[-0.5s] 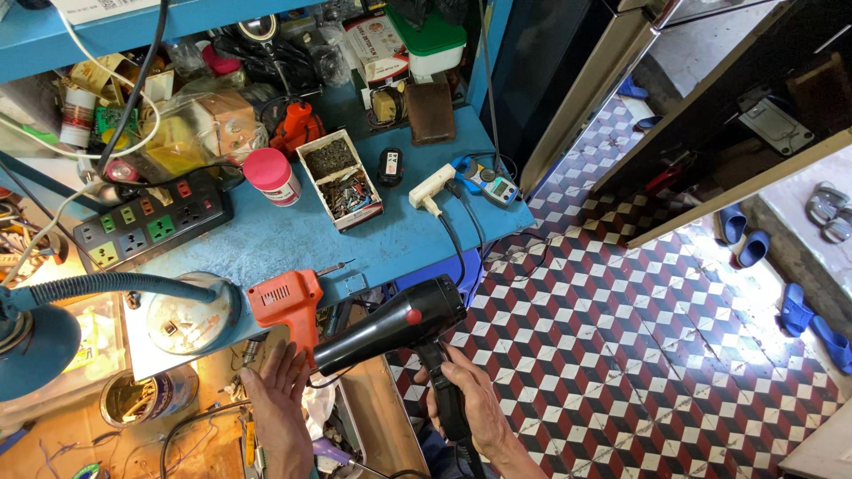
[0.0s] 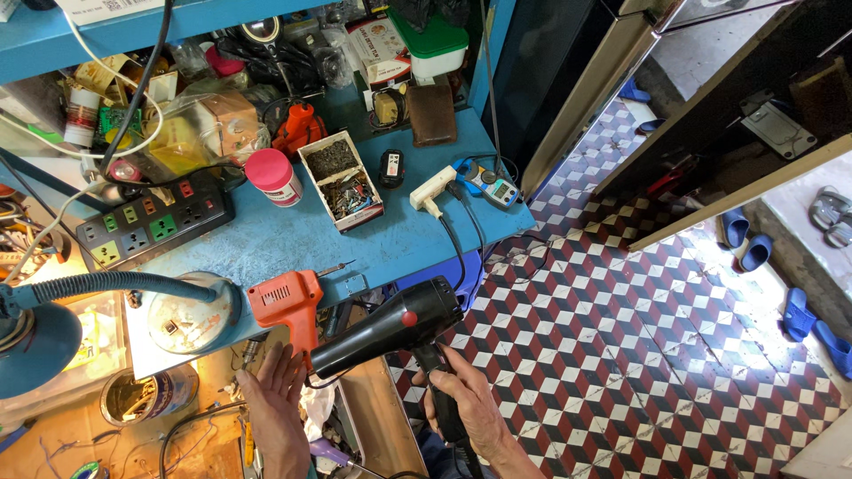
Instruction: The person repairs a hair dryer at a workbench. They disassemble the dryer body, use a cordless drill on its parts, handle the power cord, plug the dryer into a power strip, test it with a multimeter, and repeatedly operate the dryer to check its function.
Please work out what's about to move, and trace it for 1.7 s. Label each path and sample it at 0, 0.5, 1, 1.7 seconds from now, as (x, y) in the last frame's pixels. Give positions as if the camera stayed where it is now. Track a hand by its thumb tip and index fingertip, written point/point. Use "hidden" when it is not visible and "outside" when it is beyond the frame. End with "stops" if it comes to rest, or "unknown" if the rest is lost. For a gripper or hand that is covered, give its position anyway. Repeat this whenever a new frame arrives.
black hair dryer: (406, 323) (411, 311) (430, 258) (415, 214)
left hand: (238, 374)/(279, 347) (240, 366)/(280, 340) (261, 313)/(296, 293) (432, 239)/(448, 242)
right hand: (438, 371)/(423, 347) (440, 360)/(426, 347) (451, 302)/(441, 300) (469, 221)/(437, 227)

